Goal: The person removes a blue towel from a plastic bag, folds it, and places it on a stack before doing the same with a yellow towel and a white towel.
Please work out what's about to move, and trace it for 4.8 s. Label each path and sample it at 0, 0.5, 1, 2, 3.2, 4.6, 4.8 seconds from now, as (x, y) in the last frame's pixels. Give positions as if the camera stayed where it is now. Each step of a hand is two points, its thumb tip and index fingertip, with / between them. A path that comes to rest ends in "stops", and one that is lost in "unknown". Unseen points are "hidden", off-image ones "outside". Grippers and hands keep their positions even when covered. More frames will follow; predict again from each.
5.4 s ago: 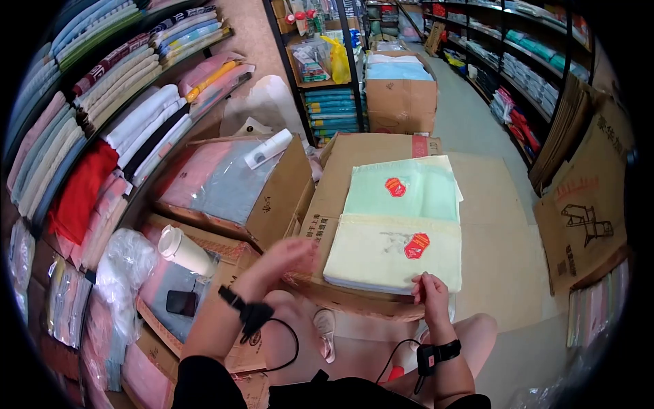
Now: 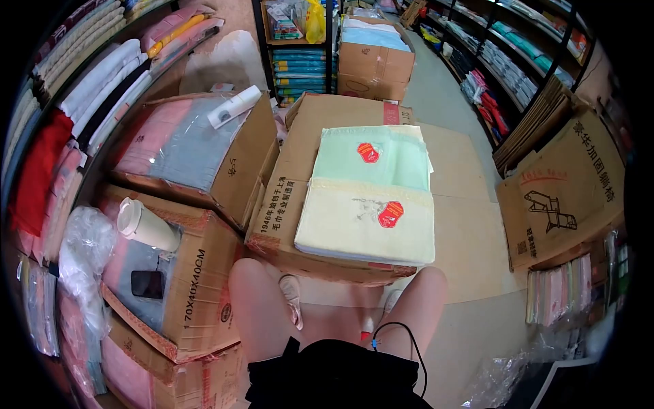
bundle of frosted white plastic bags: (234, 106) (234, 106) (234, 106) (239, 106) (324, 276) (300, 313) (290, 294)
right hand: (413, 404)/(406, 407) (415, 400)/(407, 405) (441, 268)/(439, 275) (387, 235)/(396, 213) (337, 279)/(338, 262) (227, 161)/(227, 152) (263, 210)/(265, 202)

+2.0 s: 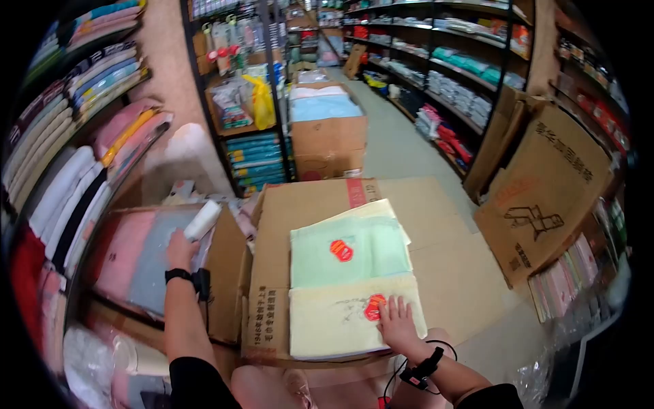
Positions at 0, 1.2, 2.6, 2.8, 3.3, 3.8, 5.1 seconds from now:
bundle of frosted white plastic bags: (201, 222) (327, 386) outside (299, 400) (313, 381) (321, 381) (293, 399)
left hand: (193, 243)/(180, 232) (344, 400)/(339, 379) outside outside/(305, 400) (303, 401)/(300, 382) (285, 389)/(294, 374) outside/(256, 394)
right hand: (378, 323)/(382, 301) (339, 386)/(336, 373) (204, 304)/(201, 294) (252, 343)/(252, 332) (321, 380)/(313, 370) (340, 380)/(330, 368) (355, 359)/(319, 367)

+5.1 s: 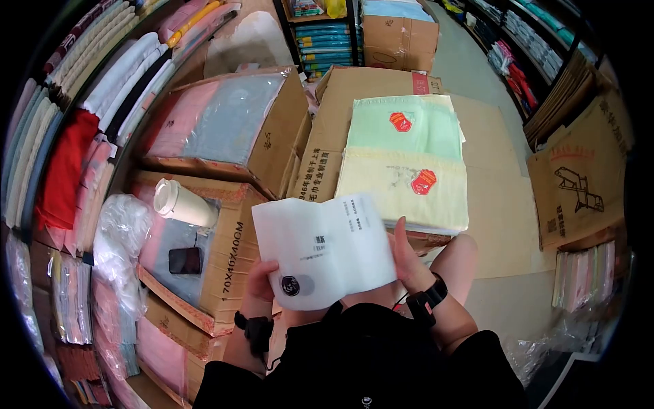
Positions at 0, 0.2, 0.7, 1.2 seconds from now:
bundle of frosted white plastic bags: (323, 251) (316, 254) (320, 245) (331, 219)
left hand: (274, 261)/(288, 239) (266, 264)/(282, 239) (266, 262)/(277, 240) (315, 269)/(320, 249)
right hand: (396, 215)/(358, 220) (363, 241)/(348, 235) (376, 234)/(366, 223) (364, 198)/(333, 212)

